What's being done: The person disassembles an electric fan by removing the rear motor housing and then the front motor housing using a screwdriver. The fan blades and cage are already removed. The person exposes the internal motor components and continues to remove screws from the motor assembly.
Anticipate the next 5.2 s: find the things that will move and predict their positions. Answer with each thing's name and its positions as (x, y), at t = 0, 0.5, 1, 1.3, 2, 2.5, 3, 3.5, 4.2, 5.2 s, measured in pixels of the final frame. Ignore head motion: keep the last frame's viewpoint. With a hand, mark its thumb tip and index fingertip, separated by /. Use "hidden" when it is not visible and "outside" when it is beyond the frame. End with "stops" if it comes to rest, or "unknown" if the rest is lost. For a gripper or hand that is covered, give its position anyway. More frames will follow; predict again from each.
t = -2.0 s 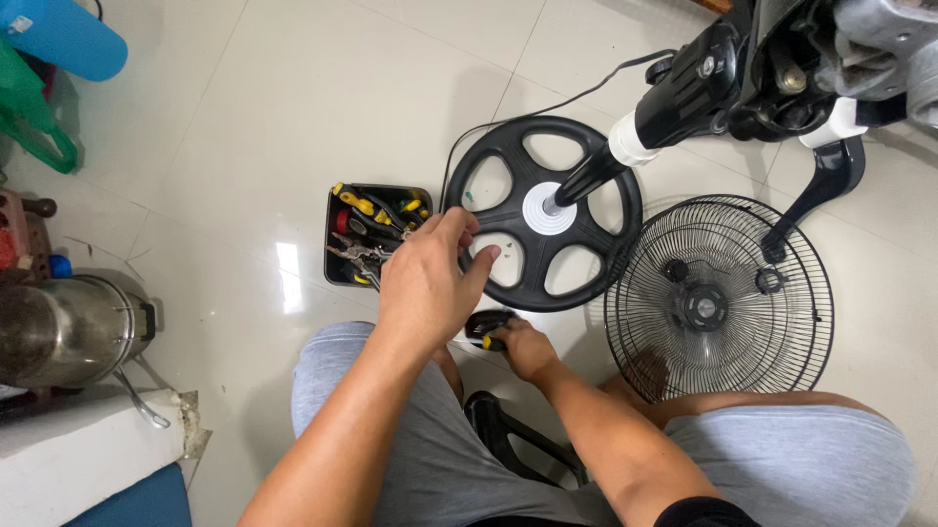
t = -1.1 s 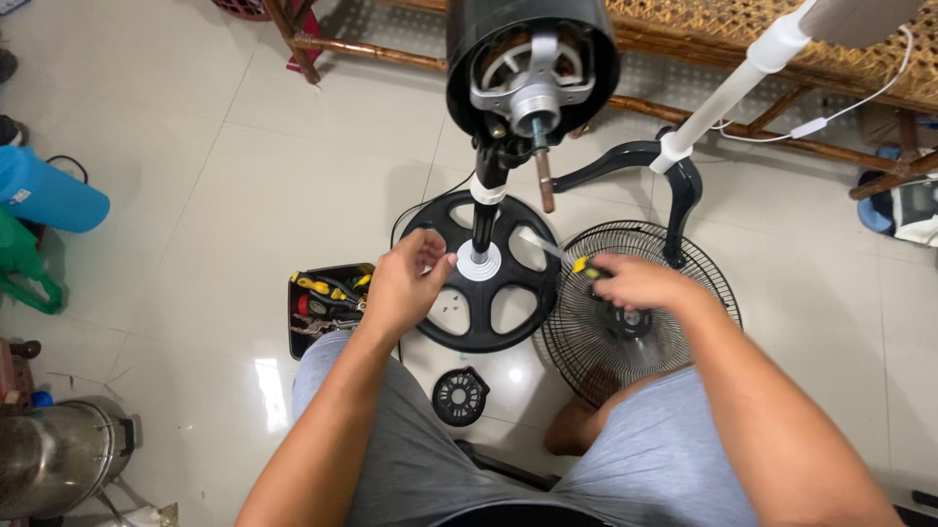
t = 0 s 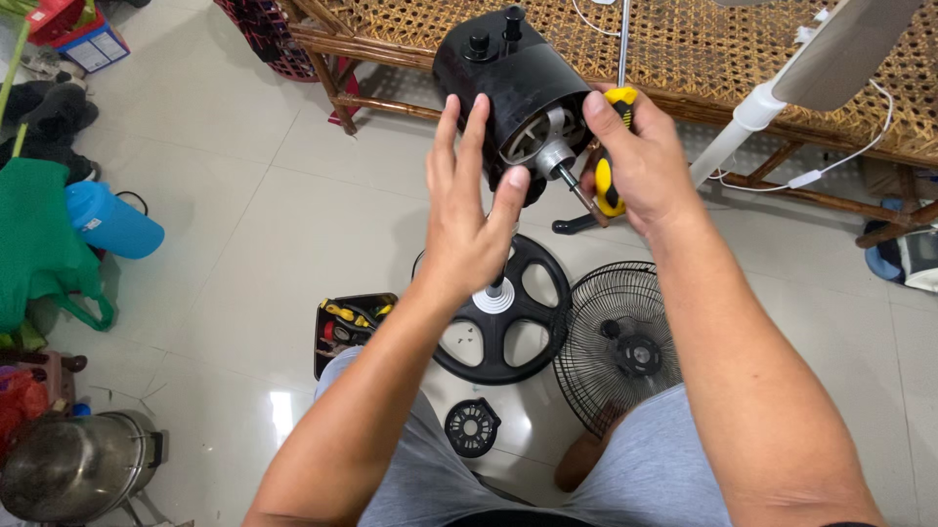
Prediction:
black stand fan with motor head: (516, 95) (536, 107) (532, 107) (528, 112) (534, 113) (540, 112) (533, 111) (541, 131) (568, 215) (534, 116)
black and yellow Phillips screwdriver: (620, 100) (647, 66) (615, 84) (639, 84) outside (673, 10) (666, 65) (628, 146) (663, 244) (615, 139)
round black speed knob: (478, 45) hidden hidden hidden hidden hidden hidden hidden (544, 155) hidden
left hand: (517, 173)/(478, 104) (556, 26)/(526, 7) (567, 14)/outside (550, 8)/(535, 6) (574, 19)/(563, 13) (569, 23)/(559, 11) (558, 32)/(546, 8) (566, 49)/(547, 29) (536, 159)/(562, 111) (537, 49)/(535, 32)
right hand: (593, 98)/(583, 95) (612, 74)/(608, 84) (579, 89)/(598, 114) (634, 86)/(630, 101) (676, 1)/outside (673, 24)/(677, 0) (661, 68)/(662, 79) (619, 148)/(608, 157) (646, 271)/(642, 250) (572, 154)/(600, 146)

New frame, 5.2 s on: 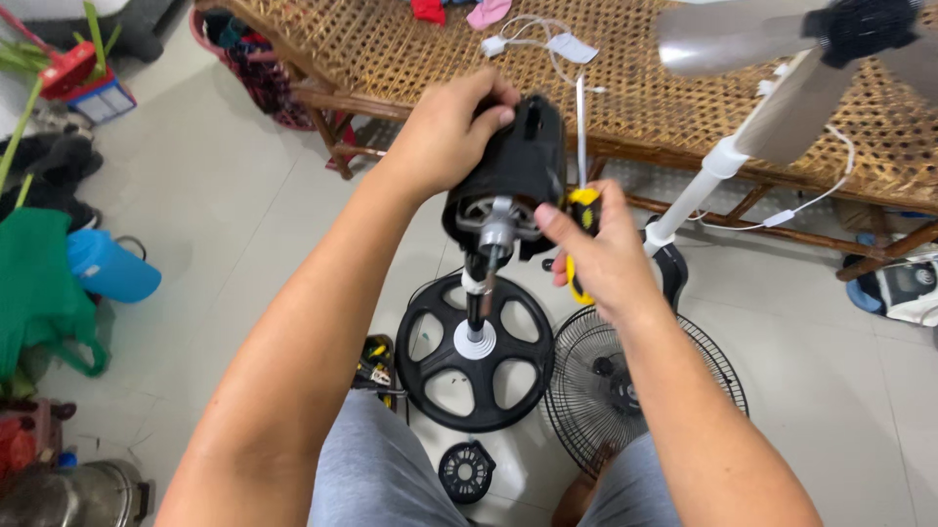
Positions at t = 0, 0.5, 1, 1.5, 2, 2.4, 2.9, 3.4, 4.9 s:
black stand fan with motor head: (507, 176) (500, 177) (503, 181) (494, 182) (494, 182) (494, 182) (494, 182) (494, 182) (503, 213)
black and yellow Phillips screwdriver: (583, 198) (581, 180) (584, 177) (611, 198) (475, 409) (448, 403) (406, 392) (384, 393) (384, 393)
yellow flathead screwdriver: hidden (342, 361) (342, 361) (342, 361) (342, 361) (355, 354) (336, 340) (283, 283) (639, 105)
slim black oscillation knob: (533, 116) (533, 116) (533, 116) (533, 116) hidden hidden hidden hidden (529, 143)
left hand: (508, 115)/(505, 100) (502, 111)/(480, 108) (485, 110)/(473, 110) (394, 138)/(386, 121) (344, 357)/(341, 354) (370, 359)/(358, 343) (344, 344)/(348, 336) (314, 315)/(312, 300) (514, 135)/(519, 120)
right hand: (544, 211)/(572, 202) (555, 199)/(573, 191) (562, 200)/(575, 187) (602, 218)/(609, 209) (481, 424)/(479, 423) (459, 421)/(456, 402) (420, 409)/(418, 384) (413, 351)/(401, 348) (660, 122)/(658, 89)

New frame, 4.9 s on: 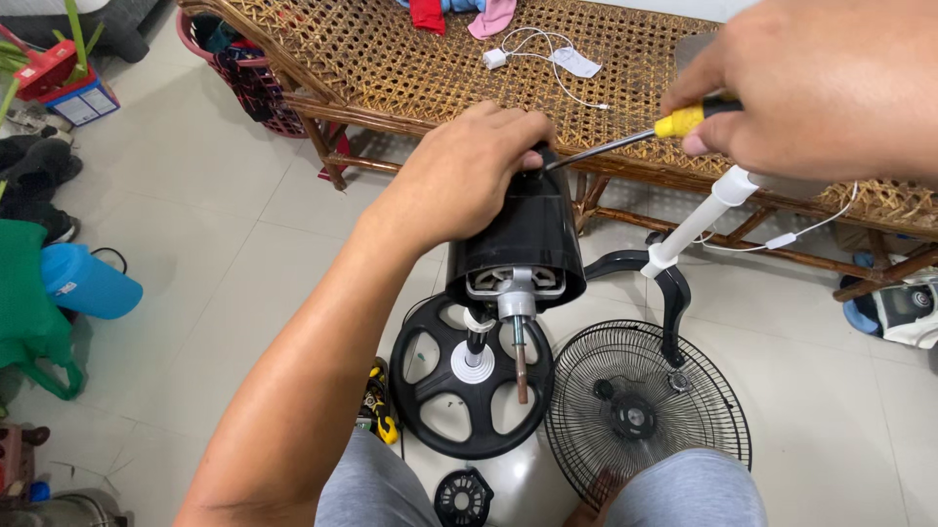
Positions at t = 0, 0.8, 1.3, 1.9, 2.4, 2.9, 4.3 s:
black stand fan with motor head: (516, 234) (511, 212) (509, 217) (508, 216) (511, 216) (506, 205) (512, 220)
yellow flathead screwdriver: (674, 126) (667, 115) (638, 72) (643, 149) (619, 170) (661, 164) (617, 198)
slim black oscillation knob: (542, 157) (538, 138) (534, 137) (523, 134) (507, 137) (444, 127) hidden
round black speed knob: (477, 148) (477, 148) (477, 148) (477, 148) (477, 148) (477, 148) (497, 165)
left hand: (533, 154)/(538, 138) (528, 125)/(532, 117) (527, 131)/(530, 124) (515, 127)/(515, 119) (508, 113)/(521, 103) (426, 92)/(443, 106) (516, 149)/(487, 137)
right hand: (694, 144)/(690, 107) (671, 141)/(654, 104) (653, 94)/(634, 66) (652, 173)/(634, 138) (632, 195)/(618, 158) (669, 193)/(663, 149) (618, 217)/(614, 177)

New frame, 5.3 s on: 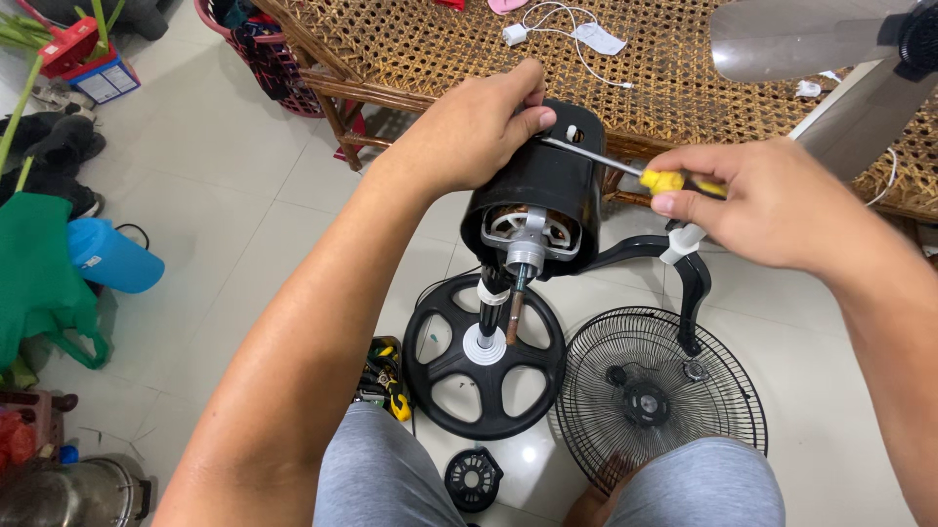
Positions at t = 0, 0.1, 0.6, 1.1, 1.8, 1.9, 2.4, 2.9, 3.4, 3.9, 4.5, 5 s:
black stand fan with motor head: (535, 190) (534, 188) (539, 184) (543, 181) stops
yellow flathead screwdriver: (657, 180) (681, 167) (693, 158) (700, 165) (663, 169) (662, 169) (657, 137) (906, 173) (865, 283) (888, 381) (796, 363) (741, 289)
round black speed knob: (536, 129) (534, 128) (533, 125) (540, 123) (539, 129) (539, 129) hidden hidden hidden hidden (760, 263) (760, 263)
left hand: (550, 116)/(531, 98) (548, 116)/(527, 97) (538, 104)/(523, 95) (538, 104)/(530, 98) (542, 118)/(534, 104) (544, 118)/(534, 103) (547, 115)/(538, 105) (515, 120)/(506, 115) (484, 131)/(480, 135) (459, 282)/(467, 285) (610, 346)/(605, 346) (632, 345)/(627, 342)
right hand: (659, 200)/(653, 171) (685, 196)/(690, 157) (701, 184)/(709, 145) (703, 192)/(710, 156) (644, 199)/(649, 164) (644, 199)/(647, 167) (651, 173)/(640, 140) (887, 189)/(889, 149) (839, 287)/(830, 261) (840, 396)/(855, 348) (759, 380)/(766, 369) (720, 314)/(722, 302)

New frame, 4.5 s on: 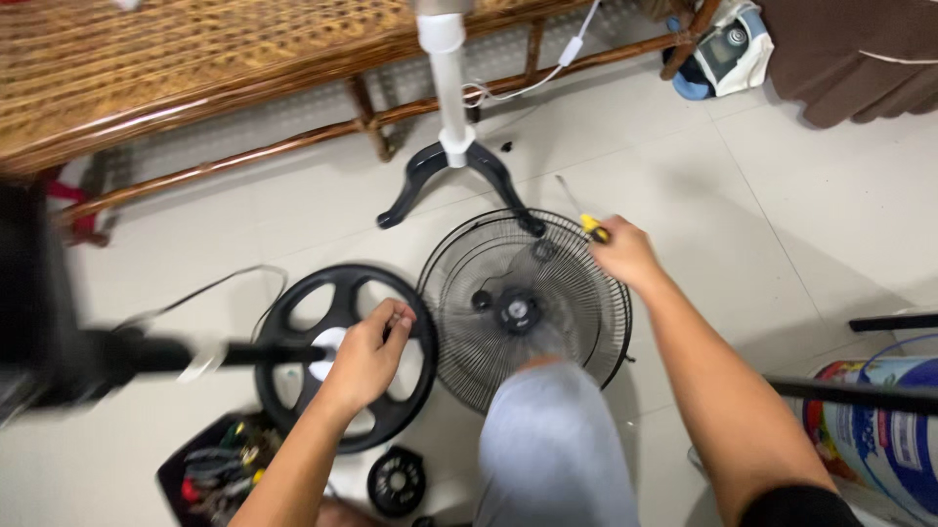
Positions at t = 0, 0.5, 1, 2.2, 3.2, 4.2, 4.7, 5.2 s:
black stand fan with motor head: (29, 300) (29, 300) (29, 300) (29, 300) (29, 300) outside outside outside
yellow flathead screwdriver: (591, 225) (541, 164) (545, 170) (550, 244) (485, 370) stops
left hand: (406, 321)/(408, 320) (446, 295)/(444, 293) (456, 304)/(453, 305) (477, 343)/(482, 328) (188, 442)/(188, 415) outside outside (47, 338)/(130, 276)
right hand: (592, 244)/(595, 229) (550, 192)/(548, 178) (555, 207)/(555, 194) (559, 289)/(563, 272) (541, 371)/(541, 342) outside outside outside

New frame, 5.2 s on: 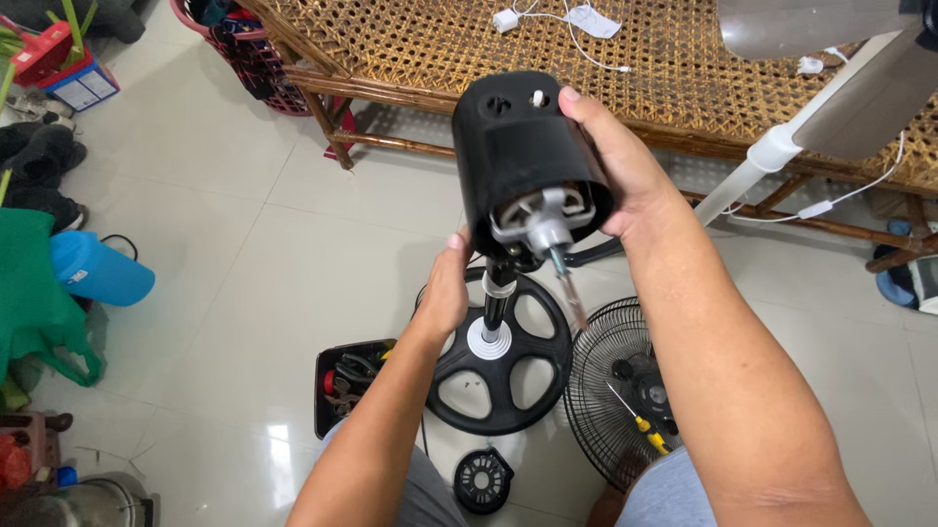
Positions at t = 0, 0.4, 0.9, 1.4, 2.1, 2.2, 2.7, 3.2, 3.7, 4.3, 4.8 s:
black stand fan with motor head: (528, 161) (522, 177) (525, 178) (513, 173) (509, 180) (509, 179) (510, 181) (507, 187) (498, 211) (520, 238) (550, 224)
left hand: (458, 236)/(492, 218) (470, 256)/(488, 228) (525, 291)/(411, 129) (526, 260)/(402, 129) (530, 259)/(399, 140) (518, 268)/(398, 140) (527, 285)/(408, 157) (473, 295)/(484, 227) (520, 287)/(516, 244) (427, 332)/(411, 244) (520, 387)/(479, 308)
right hand: (570, 92)/(537, 116) (541, 100)/(520, 143) (543, 144)/(544, 126) (625, 285)/(640, 283) (620, 290)/(635, 293) (619, 289)/(634, 292) (613, 280)/(619, 277) (626, 265)/(628, 255) (633, 218)/(623, 206) (603, 312)/(616, 246) (637, 244)/(611, 191)

